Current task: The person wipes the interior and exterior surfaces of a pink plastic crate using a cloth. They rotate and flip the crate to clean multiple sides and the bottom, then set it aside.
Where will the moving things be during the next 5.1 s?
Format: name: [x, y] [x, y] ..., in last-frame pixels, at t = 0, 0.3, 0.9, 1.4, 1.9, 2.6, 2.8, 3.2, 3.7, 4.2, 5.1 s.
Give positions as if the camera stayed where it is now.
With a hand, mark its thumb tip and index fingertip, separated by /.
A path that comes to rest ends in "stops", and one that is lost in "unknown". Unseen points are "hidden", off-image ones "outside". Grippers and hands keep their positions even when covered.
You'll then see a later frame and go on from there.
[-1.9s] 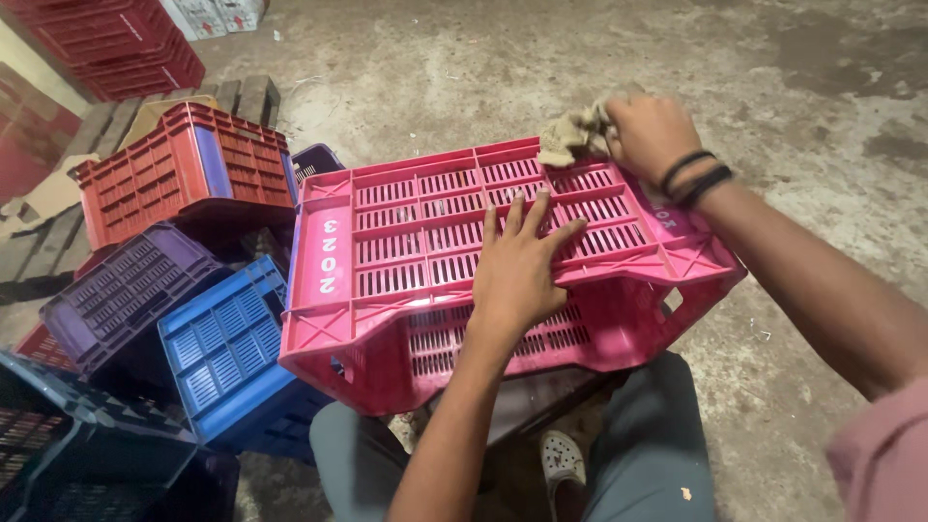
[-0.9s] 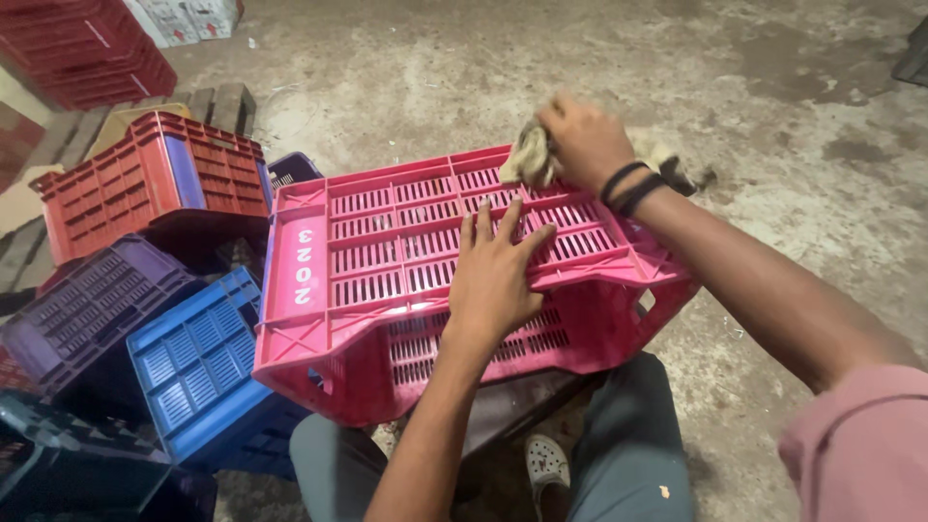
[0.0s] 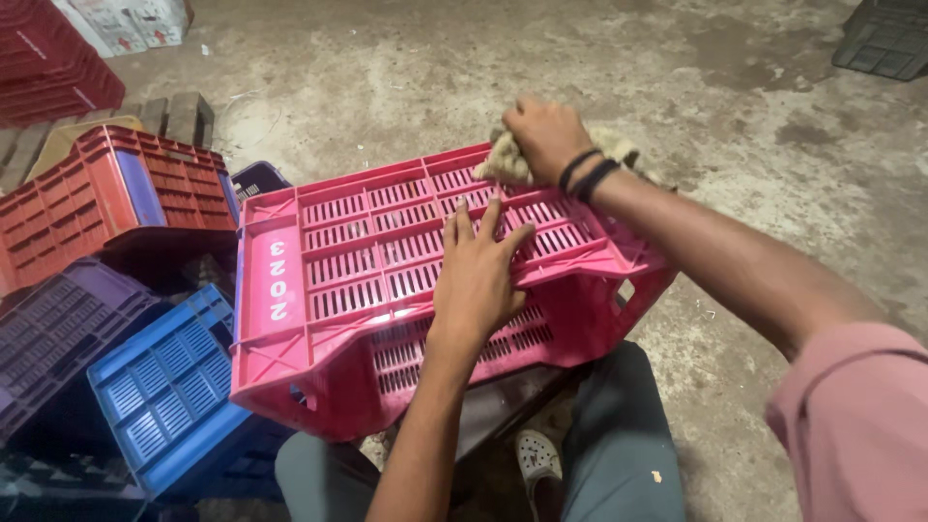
pink plastic crate: [442, 278] [445, 273] [437, 287] [448, 292] [457, 273] [447, 282] [448, 281] [455, 278] [454, 272] stops
beige cloth: [515, 157] [521, 170] [628, 184] [522, 231] [511, 220] [468, 145] [477, 171] [489, 219] [463, 162] [496, 233] [506, 240]
left hand: [517, 292]/[530, 223] [516, 286]/[528, 212] [544, 305]/[500, 187] [458, 294]/[431, 229] [440, 263]/[415, 220] [463, 265]/[415, 222] [452, 256]/[414, 227] [444, 259]/[413, 225] [455, 261]/[415, 223] [450, 256]/[417, 224] [451, 242]/[389, 204]
right hand: [519, 141]/[513, 123] [536, 174]/[535, 146] [647, 148]/[632, 122] [547, 255]/[535, 159] [515, 225]/[495, 205] [492, 120]/[494, 103] [480, 195]/[471, 166] [506, 256]/[495, 224] [471, 170]/[475, 147] [523, 263]/[502, 230] [520, 276]/[489, 254]

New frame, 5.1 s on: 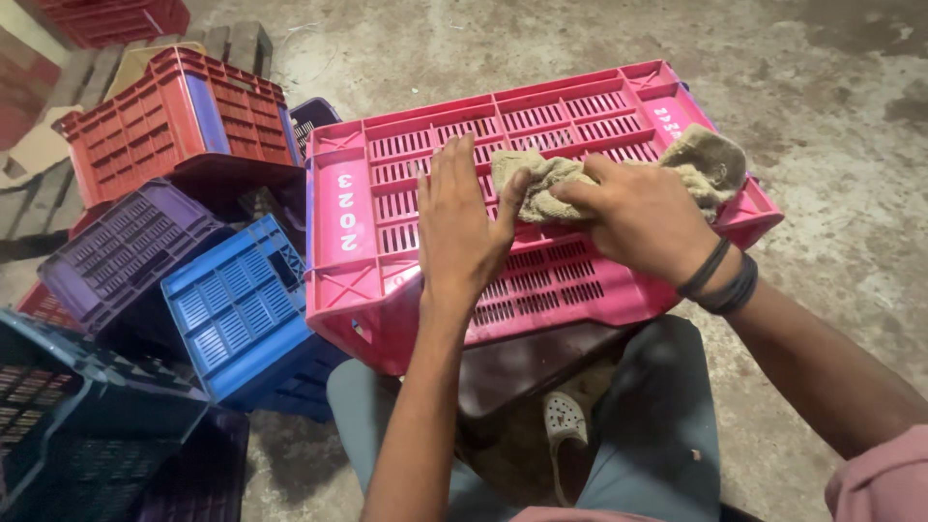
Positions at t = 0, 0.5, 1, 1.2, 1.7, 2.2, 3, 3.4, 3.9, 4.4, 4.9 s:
pink plastic crate: [529, 210] [529, 209] [533, 215] [541, 217] [525, 204] [527, 212] [507, 228] [515, 222] [523, 220] [511, 218] [518, 231]
beige cloth: [580, 181] [483, 109] [591, 187] [541, 185] [466, 120] [491, 208] [424, 151] [528, 201] [559, 193] [561, 177] [476, 181]
left hand: [525, 175]/[463, 134] [543, 200]/[477, 127] [490, 164]/[437, 133] [473, 161]/[443, 130] [344, 183]/[343, 170] [351, 179]/[347, 170] [349, 200]/[331, 152] [298, 203]/[307, 163] [311, 201]/[351, 155] [268, 213]/[320, 178] [308, 206]/[344, 170]
right hand: [589, 220]/[560, 193] [463, 103]/[470, 86] [528, 240]/[520, 220] [535, 223]/[498, 200] [450, 115]/[464, 103] [493, 247]/[455, 220] [395, 168]/[383, 149] [555, 236]/[511, 216] [499, 238]/[482, 218] [582, 225]/[575, 176] [409, 219]/[397, 209]

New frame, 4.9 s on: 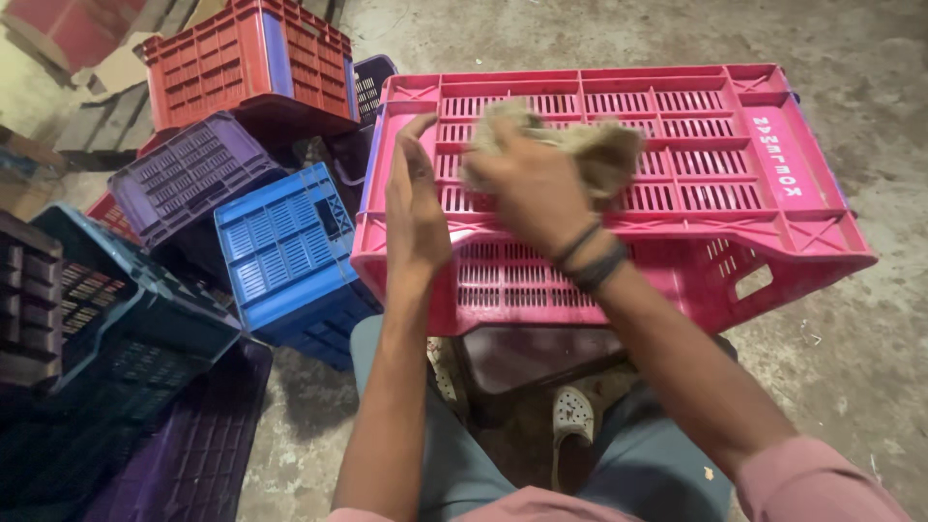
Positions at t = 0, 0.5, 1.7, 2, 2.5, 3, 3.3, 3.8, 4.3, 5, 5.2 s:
pink plastic crate: [602, 200] [589, 208] [597, 208] [604, 209] [601, 203] [607, 190] [604, 197] [621, 191] [616, 190] [615, 190] [608, 186]
beige cloth: [558, 148] [474, 186] [512, 106] [498, 124] [509, 178] [530, 185] [621, 182] [518, 205] [779, 197] [563, 196] [798, 199]
left hand: [406, 144]/[433, 119] [292, 184]/[320, 140] [370, 143]/[334, 148] [320, 162]/[332, 124] [280, 176]/[348, 130] [286, 179]/[316, 136] [338, 161]/[345, 119] [367, 162]/[354, 121] [376, 157]/[355, 120] [389, 150]/[367, 122] [384, 151]/[364, 121]
right hand: [484, 178]/[475, 166] [432, 256]/[411, 247] [407, 134]/[412, 122] [405, 182]/[413, 175] [455, 243]/[430, 221] [490, 235]/[472, 211] [603, 243]/[598, 200] [459, 243]/[439, 218] [808, 231]/[801, 179] [596, 277]/[586, 226] [826, 228]/[817, 186]

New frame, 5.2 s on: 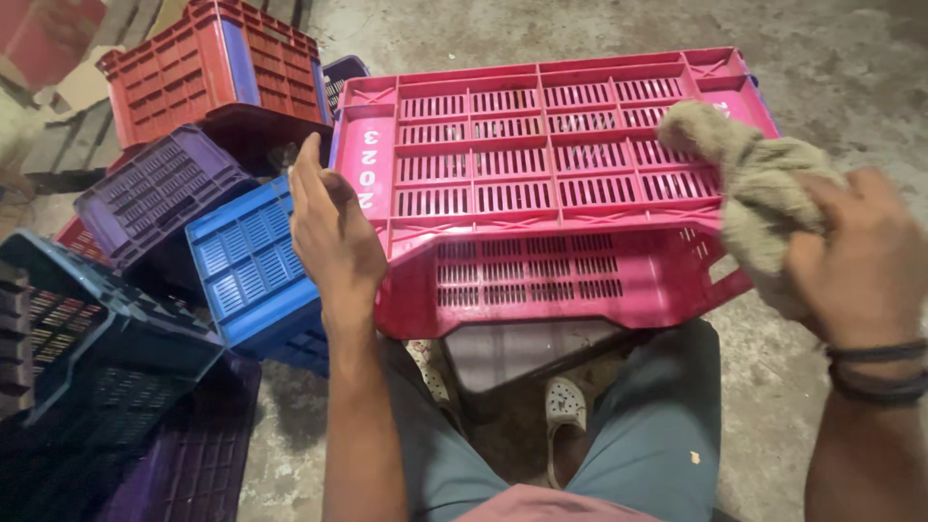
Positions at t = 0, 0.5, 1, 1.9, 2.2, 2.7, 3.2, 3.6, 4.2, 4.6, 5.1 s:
pink plastic crate: [566, 191] [555, 194] [530, 206] [528, 210] [540, 203] [525, 213] [537, 207] [541, 211] [532, 209] [544, 207] [544, 201]
beige cloth: [761, 196] [383, 177] [589, 158] [315, 134] [484, 111] [638, 112] [400, 134] [411, 156] [599, 115] [497, 161] [630, 154]
left hand: [326, 169]/[311, 135] [320, 184]/[314, 131] [330, 172]/[292, 136] [344, 182]/[271, 140] [350, 177]/[298, 144] [346, 176]/[303, 146] [312, 190]/[263, 146] [310, 192]/[283, 143] [303, 178]/[264, 144] [317, 181]/[276, 145] [312, 175]/[279, 144]
right hand: [790, 225]/[779, 182] [384, 260]/[351, 201] [571, 109]/[556, 86] [285, 154]/[267, 140] [465, 71]/[462, 58] [659, 68]/[665, 52] [334, 195]/[295, 155] [404, 199]/[414, 175] [640, 113]/[636, 85] [434, 201]/[418, 165] [617, 212]/[625, 159]

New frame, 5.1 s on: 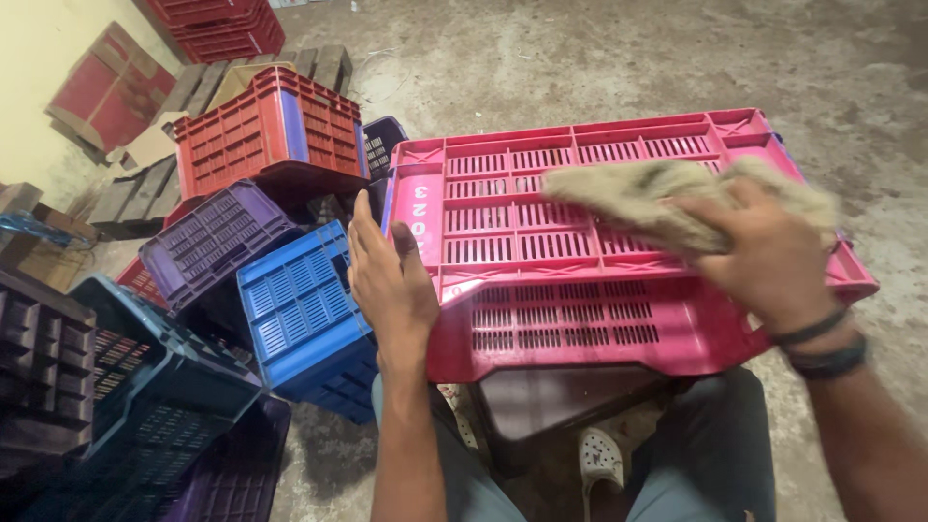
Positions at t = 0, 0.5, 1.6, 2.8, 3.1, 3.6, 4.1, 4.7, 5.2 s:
pink plastic crate: [606, 244] [608, 246] [626, 240] [685, 196] [678, 183] [615, 176] [615, 158] [675, 184] [667, 176]
beige cloth: [682, 200] [714, 213] [889, 201] [795, 375] [772, 351] [728, 309] [490, 332] [545, 213] [549, 177]
left hand: [398, 220]/[359, 192] [416, 226]/[371, 195] [570, 323]/[515, 279] [751, 317]/[742, 301] [629, 309]/[618, 283] [542, 307]/[561, 277] [545, 308]/[558, 284] [589, 322]/[595, 292] [592, 316]/[597, 283]
right hand: [670, 253]/[677, 204] [673, 242]/[721, 200] outside [740, 388]/[793, 383] [717, 366]/[758, 361] [693, 339]/[725, 328] [495, 376]/[498, 332] [530, 259]/[548, 230] [544, 190]/[548, 170]

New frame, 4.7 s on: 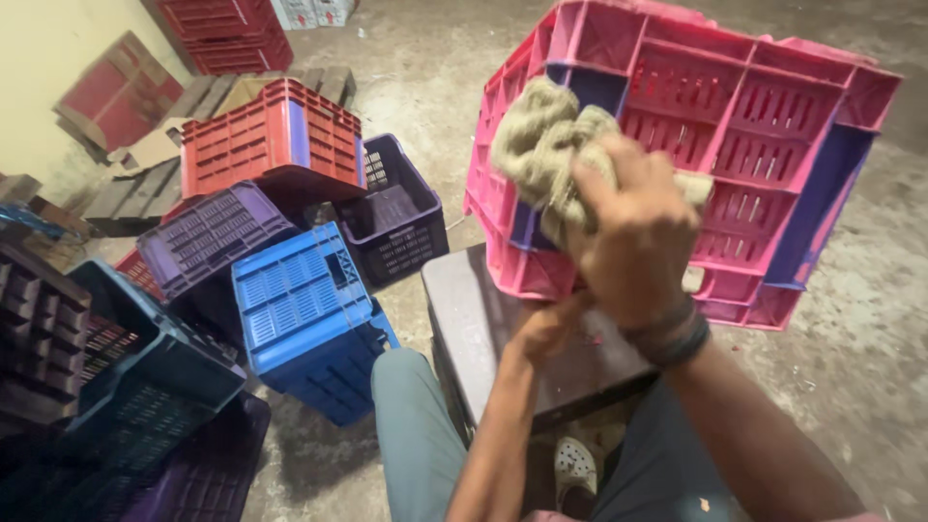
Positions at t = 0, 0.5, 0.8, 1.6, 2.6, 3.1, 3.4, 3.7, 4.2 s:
pink plastic crate: [674, 167] [667, 158] [652, 147] [617, 143] [591, 166] [599, 175] [595, 192] [577, 214] [549, 201]
beige cloth: [566, 157] [570, 124] [537, 152] [572, 110] [620, 150] [641, 120] [639, 149] [606, 222] [612, 142]
left hand: [593, 294]/[599, 270] [597, 287]/[601, 261] [574, 271]/[571, 250] [565, 259]/[582, 244] [539, 292]/[542, 275] [542, 294]/[549, 266] [544, 316]/[540, 279] [530, 340]/[525, 306] [534, 313]/[532, 293]
right hand: [550, 201]/[568, 170] [565, 138]/[570, 116] [537, 183]/[534, 168] [624, 99]/[605, 72] [647, 156]/[652, 128] [682, 107]/[674, 81] [682, 129]/[686, 88] [633, 217]/[637, 180] [664, 151]/[665, 99]

